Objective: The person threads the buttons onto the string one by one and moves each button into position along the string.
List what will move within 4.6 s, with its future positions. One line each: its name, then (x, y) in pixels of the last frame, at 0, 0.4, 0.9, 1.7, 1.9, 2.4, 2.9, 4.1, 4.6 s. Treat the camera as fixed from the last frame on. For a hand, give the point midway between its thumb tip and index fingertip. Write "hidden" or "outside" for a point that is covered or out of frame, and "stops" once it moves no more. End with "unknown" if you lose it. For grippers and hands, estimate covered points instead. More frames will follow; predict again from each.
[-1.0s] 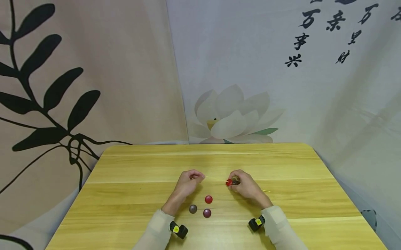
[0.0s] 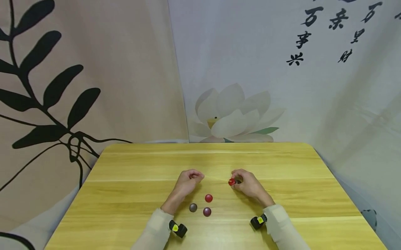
yellow string: (234, 182) (234, 181) (230, 180) (243, 185) stops
left hand: (199, 177) (199, 177) (201, 176) (202, 176) (202, 176) (202, 176) (202, 176) (193, 190) (192, 195)
right hand: (228, 183) (228, 183) (214, 177) (204, 178) (204, 177) (206, 177) (207, 177) (206, 182) (208, 183)

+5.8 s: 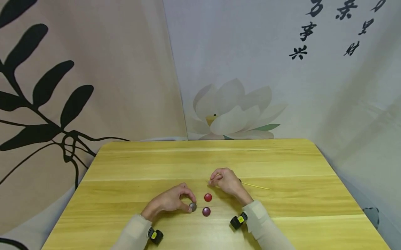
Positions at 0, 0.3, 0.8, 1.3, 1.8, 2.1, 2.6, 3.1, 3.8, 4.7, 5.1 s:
gray-brown button: (192, 207) (192, 207) (191, 207) (191, 206) (192, 205) (192, 204) (192, 200) (191, 192) (195, 180) (201, 176) (203, 176)
left hand: (191, 207) (190, 207) (189, 206) (189, 205) (189, 202) (189, 201) (189, 198) (186, 190) (190, 179) (196, 174) (198, 175)

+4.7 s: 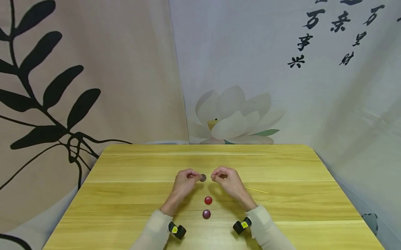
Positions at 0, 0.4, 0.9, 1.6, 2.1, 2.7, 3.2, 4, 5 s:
gray-brown button: (202, 178) (204, 178) (207, 178) (208, 178) (209, 179) stops

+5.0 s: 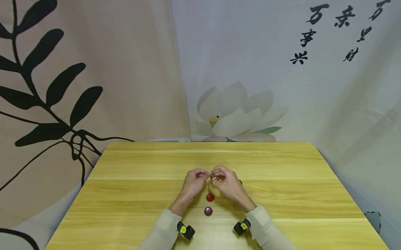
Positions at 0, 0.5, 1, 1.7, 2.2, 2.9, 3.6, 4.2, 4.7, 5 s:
yellow string: (243, 184) (243, 184) (245, 185) (230, 179) stops
gray-brown button: (212, 176) (213, 176) (214, 176) (217, 176) (221, 175) (224, 177) (225, 179) stops
left hand: (206, 174) (206, 174) (205, 173) (203, 173) (202, 173) (200, 173) stops
right hand: (208, 178) (209, 178) (210, 178) (213, 177) (216, 177) (220, 177) (221, 181) stops

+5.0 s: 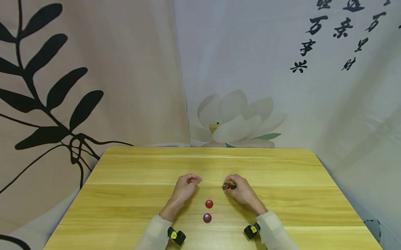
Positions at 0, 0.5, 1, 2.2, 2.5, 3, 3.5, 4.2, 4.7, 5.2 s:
yellow string: (229, 185) (229, 185) (246, 192) (226, 182) stops
red button: (209, 204) (209, 204) (209, 204) (209, 204) (209, 204) (210, 203) (210, 203) (209, 200) (208, 192) (210, 179)
left hand: (197, 179) (200, 178) (202, 178) (206, 188) (207, 195) (208, 201) (206, 202) (205, 200) (202, 191) (205, 178)
right hand: (221, 188) (220, 186) (208, 181) (211, 178) (214, 177) (217, 176) (219, 176) (217, 173) (216, 169) (218, 169)

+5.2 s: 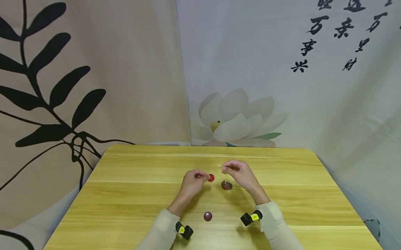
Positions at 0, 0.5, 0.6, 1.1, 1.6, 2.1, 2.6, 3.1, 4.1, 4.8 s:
yellow string: (226, 181) (226, 182) (226, 182) (226, 178) (226, 178) (226, 178) (225, 178) (245, 190) (242, 190) (241, 189)
right hand: (218, 168) (215, 173) (214, 174) (212, 177) (211, 178) (210, 178) (210, 178) (209, 178) (205, 178) (202, 176)

